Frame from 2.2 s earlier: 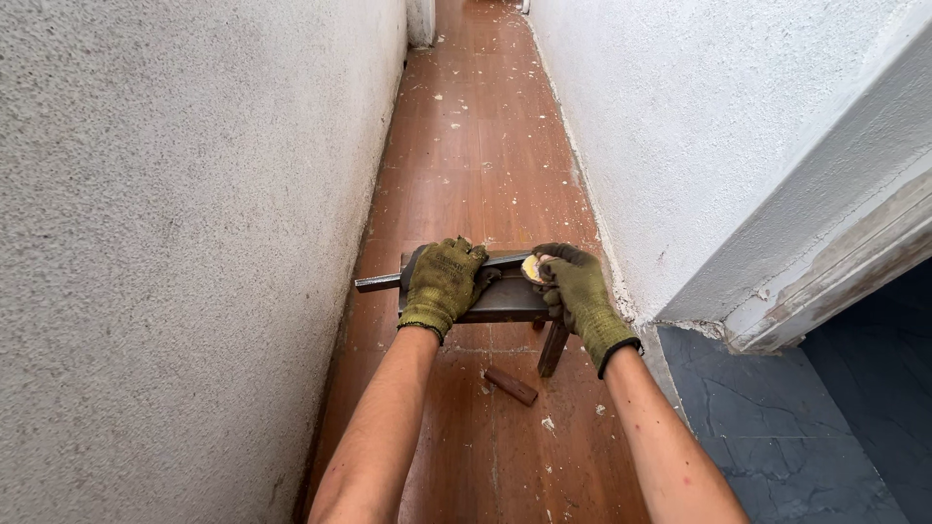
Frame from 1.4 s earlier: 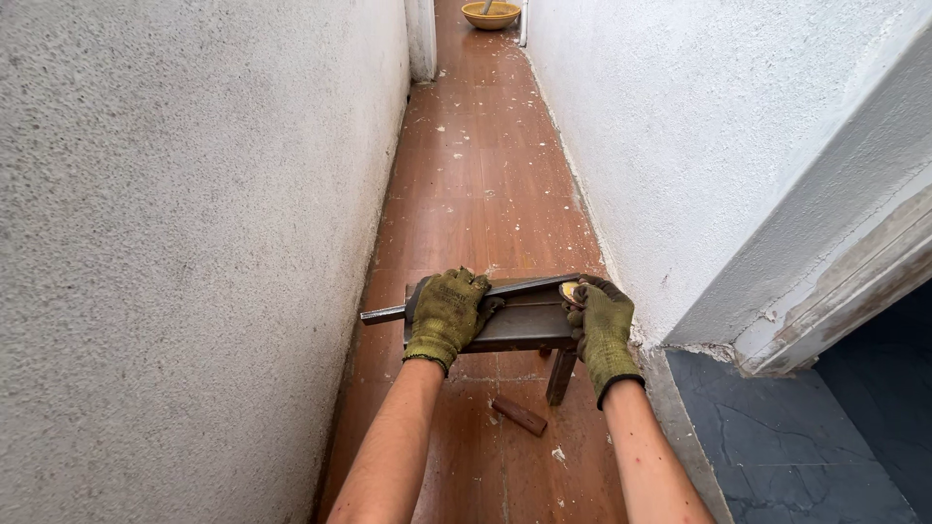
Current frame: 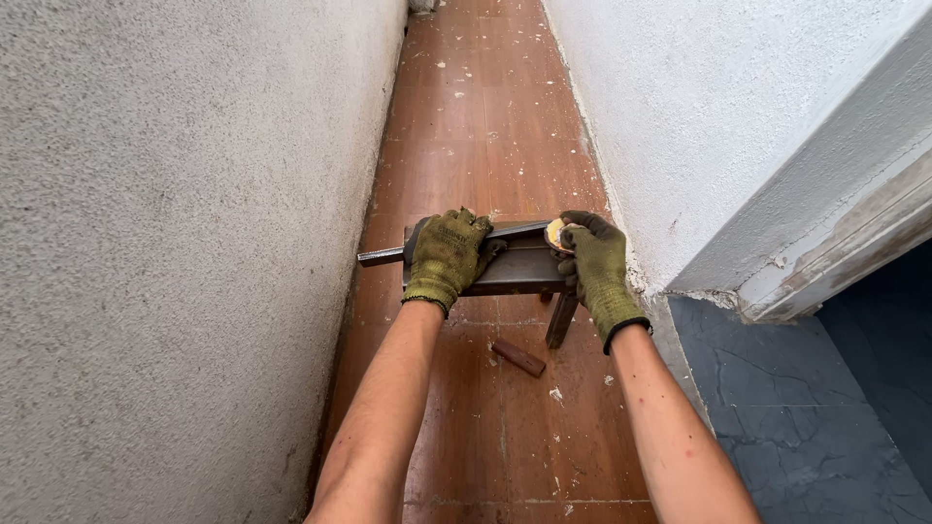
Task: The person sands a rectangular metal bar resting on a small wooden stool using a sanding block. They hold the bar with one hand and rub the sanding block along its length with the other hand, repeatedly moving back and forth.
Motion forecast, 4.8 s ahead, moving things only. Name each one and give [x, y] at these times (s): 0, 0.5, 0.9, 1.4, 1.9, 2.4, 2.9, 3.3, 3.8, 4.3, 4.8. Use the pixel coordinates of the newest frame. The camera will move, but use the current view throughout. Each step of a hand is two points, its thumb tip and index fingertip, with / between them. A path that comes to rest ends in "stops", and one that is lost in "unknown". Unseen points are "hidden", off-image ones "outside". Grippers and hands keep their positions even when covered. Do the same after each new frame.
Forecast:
round yellow sanding block: [559, 234] [559, 245] [584, 226] [584, 223] [571, 228] [582, 219] stops
right hand: [575, 226]/[567, 218] [570, 233]/[561, 229] [587, 229]/[594, 213] [595, 220]/[599, 207] [585, 223]/[577, 217] [598, 213]/[592, 207] [590, 214]/[585, 208] [592, 214]/[585, 207] [592, 210]/[585, 204] [600, 218]/[592, 211] [592, 215]/[588, 206]

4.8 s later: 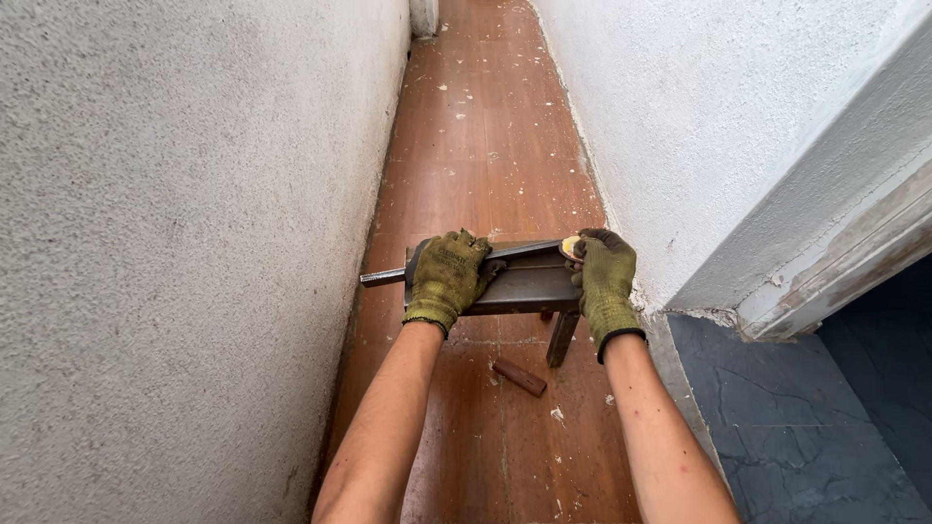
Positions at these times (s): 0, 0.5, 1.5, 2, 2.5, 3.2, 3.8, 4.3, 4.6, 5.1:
round yellow sanding block: [572, 249] [566, 247] [577, 205] [532, 233] [542, 229] [554, 234] [550, 269] [524, 285] [522, 285] [546, 270]
left hand: [499, 265]/[480, 252] [500, 265]/[480, 253] [496, 266]/[475, 255] [494, 274]/[475, 251] [477, 278]/[450, 249] [458, 281]/[445, 264] [450, 276]/[462, 256] [484, 276]/[462, 256] stops
right hand: [583, 241]/[578, 232] [578, 245]/[575, 234] [552, 211]/[554, 199] [509, 242]/[521, 232] [518, 236]/[529, 227] [543, 245]/[547, 229] [553, 268]/[565, 243] [527, 278]/[528, 265] [540, 277]/[538, 269] [557, 266]/[555, 264]

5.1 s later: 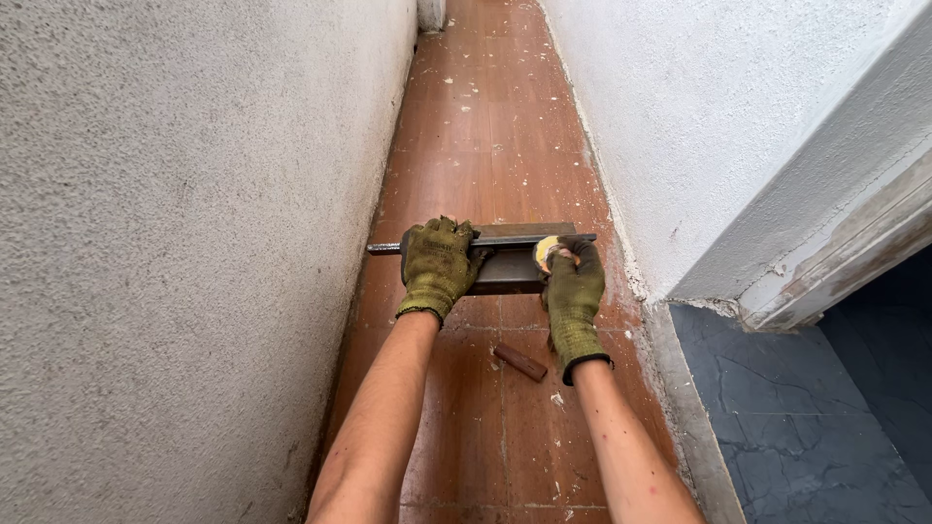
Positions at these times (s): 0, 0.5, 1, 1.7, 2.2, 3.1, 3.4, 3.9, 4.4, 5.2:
long dark metal bar: [482, 243] [479, 240] [482, 240] [481, 244] [480, 244] [481, 252] [483, 257] [490, 265] stops
round yellow sanding block: [549, 253] [554, 254] [563, 247] [537, 255] [520, 258] [614, 270] [601, 272] [578, 275] [552, 278] [541, 279]
small dark wooden stool: [498, 261] [498, 261] [498, 261] [498, 261] [498, 261] [498, 261] [498, 272] [504, 280] stops
left hand: [487, 256]/[466, 237] [485, 254]/[464, 239] [487, 252]/[465, 234] [486, 252]/[464, 236] [488, 254]/[465, 238] [487, 261]/[466, 247] [489, 265]/[467, 249] [493, 277]/[471, 259] [502, 276]/[479, 259] [498, 274]/[478, 258]
right hand: [560, 250]/[558, 248] [558, 253]/[557, 247] [572, 245]/[569, 241] [552, 248]/[549, 245] [545, 251]/[544, 246] [626, 265]/[628, 260] [589, 279]/[576, 284] [603, 286]/[590, 288] [559, 272]/[555, 260] [553, 268]/[549, 262]

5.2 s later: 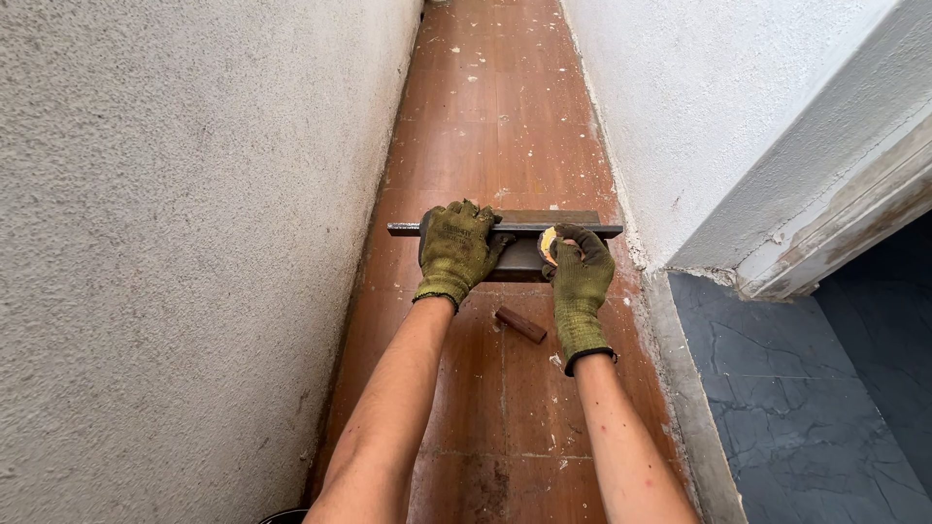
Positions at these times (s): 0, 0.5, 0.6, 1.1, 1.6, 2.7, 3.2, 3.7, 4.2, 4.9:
long dark metal bar: [505, 229] [510, 228] [508, 226] [506, 230] [503, 227] [509, 204] [506, 215] stops
round yellow sanding block: [552, 245] [550, 238] [549, 238] [531, 246] [546, 236] [551, 221] [570, 232] [555, 230] [558, 226] [551, 226]
left hand: [509, 238]/[490, 221] [513, 237]/[490, 223] [509, 235]/[489, 220] [508, 238]/[488, 221] [509, 234]/[488, 214] [509, 220]/[493, 207] stops
right hand: [565, 234]/[560, 228] [564, 232]/[560, 224] [560, 232]/[556, 224] [542, 239]/[540, 230] [557, 229]/[554, 223] [562, 228]/[560, 220] [577, 223]/[572, 212] [567, 229]/[560, 221] stops

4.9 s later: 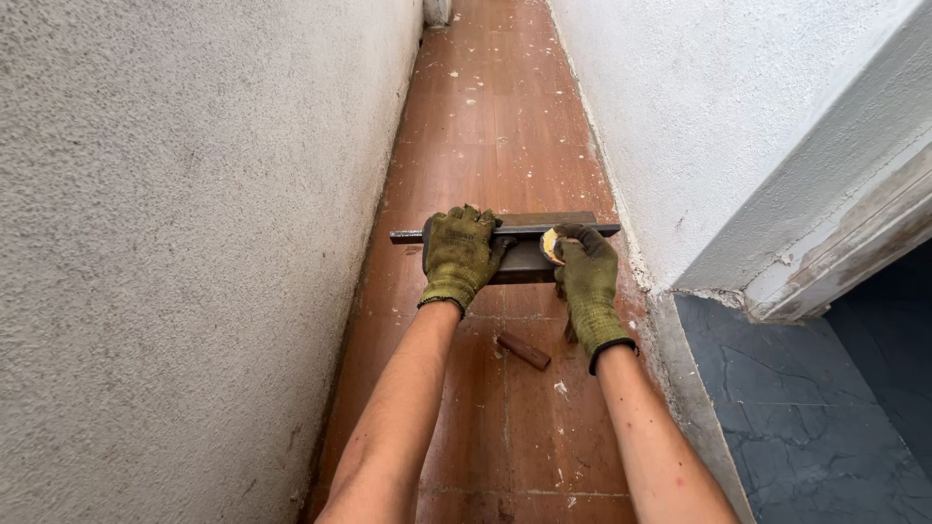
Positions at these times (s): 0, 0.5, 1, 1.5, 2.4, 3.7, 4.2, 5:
round yellow sanding block: [552, 246] [558, 249] [563, 252] [570, 255] [571, 250] [568, 250] [571, 249] [573, 260]
right hand: [568, 242]/[565, 235] [617, 264]/[603, 267] [634, 273]/[625, 268] [578, 241]/[576, 237] [586, 246]/[584, 239] [580, 246]/[573, 243] [579, 247]/[574, 242] [573, 259]/[585, 232]

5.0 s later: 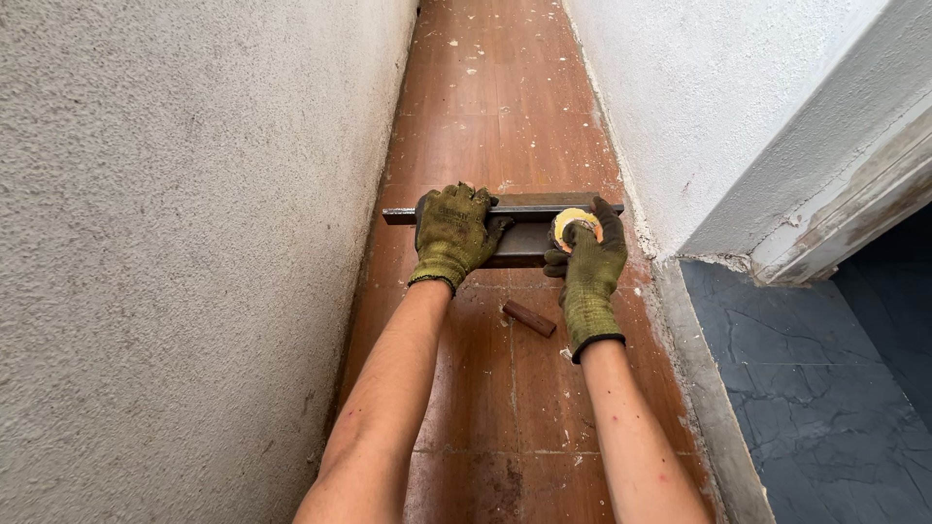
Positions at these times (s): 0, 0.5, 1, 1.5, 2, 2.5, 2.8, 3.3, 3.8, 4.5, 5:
round yellow sanding block: [575, 229] [564, 221] [573, 216] [567, 221] [556, 228] [546, 224] [560, 223] [581, 224] [583, 225] [582, 223] [597, 218]
right hand: [575, 227]/[588, 200] [574, 217]/[569, 204] [580, 202]/[577, 197] [583, 211]/[581, 204] [575, 212]/[573, 206] [567, 211]/[564, 204] [573, 213]/[569, 207] [593, 216]/[588, 210] [597, 214]/[590, 209] [597, 212]/[592, 204] [606, 213]/[602, 203]

